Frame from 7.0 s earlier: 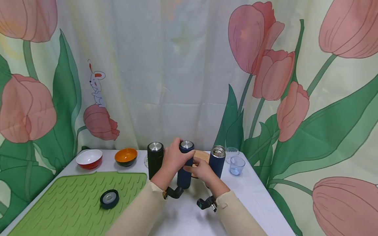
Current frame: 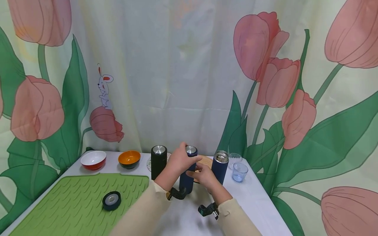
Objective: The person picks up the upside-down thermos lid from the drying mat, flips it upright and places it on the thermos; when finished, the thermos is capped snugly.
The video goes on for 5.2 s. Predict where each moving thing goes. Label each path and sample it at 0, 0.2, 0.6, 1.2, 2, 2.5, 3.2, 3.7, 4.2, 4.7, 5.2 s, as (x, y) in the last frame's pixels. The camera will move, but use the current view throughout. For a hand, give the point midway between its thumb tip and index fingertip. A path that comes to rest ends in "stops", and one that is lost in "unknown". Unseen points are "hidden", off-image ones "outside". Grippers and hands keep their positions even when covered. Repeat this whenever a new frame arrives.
navy thermos lid with black top: (112, 201) (112, 201) (112, 201) (112, 201) (112, 201) (112, 201) (114, 198) (113, 198) (121, 192) (134, 191) (151, 197)
left hand: (195, 151) (194, 152) (195, 151) (193, 152) (187, 159) (170, 196) (118, 201) (113, 203) (121, 194) (134, 194) (153, 200)

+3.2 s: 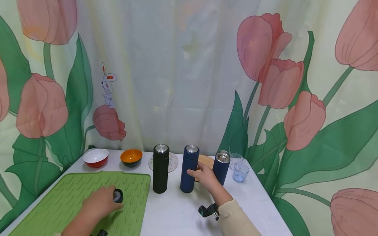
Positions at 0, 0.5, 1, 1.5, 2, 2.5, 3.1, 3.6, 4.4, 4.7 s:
navy thermos lid with black top: (116, 196) (115, 196) (123, 190) (136, 189) (153, 195) (166, 191) (172, 187) (175, 184) (181, 181) (184, 184)
left hand: (120, 199) (116, 201) (123, 192) (136, 192) (155, 198) (169, 195) (175, 191) (178, 187) (184, 184) (188, 187)
right hand: (191, 166) (193, 165) (193, 165) (193, 166) (192, 166) (192, 166) (191, 165) (191, 163) (195, 177) (190, 186)

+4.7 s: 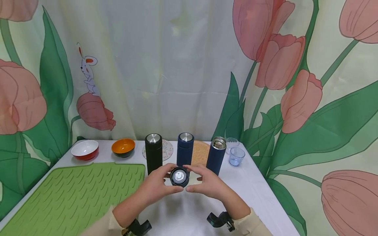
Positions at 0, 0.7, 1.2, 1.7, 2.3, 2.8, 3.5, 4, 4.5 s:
navy thermos lid with black top: (180, 177) (182, 176) (179, 182) (179, 173) (183, 174) (184, 175) (205, 165) (218, 141) (220, 139)
left hand: (184, 179) (182, 176) (181, 178) (181, 175) (187, 177) (188, 178) (209, 165) (220, 141) (222, 139)
right hand: (185, 177) (184, 178) (185, 181) (184, 177) (188, 175) (224, 155) (222, 158) stops

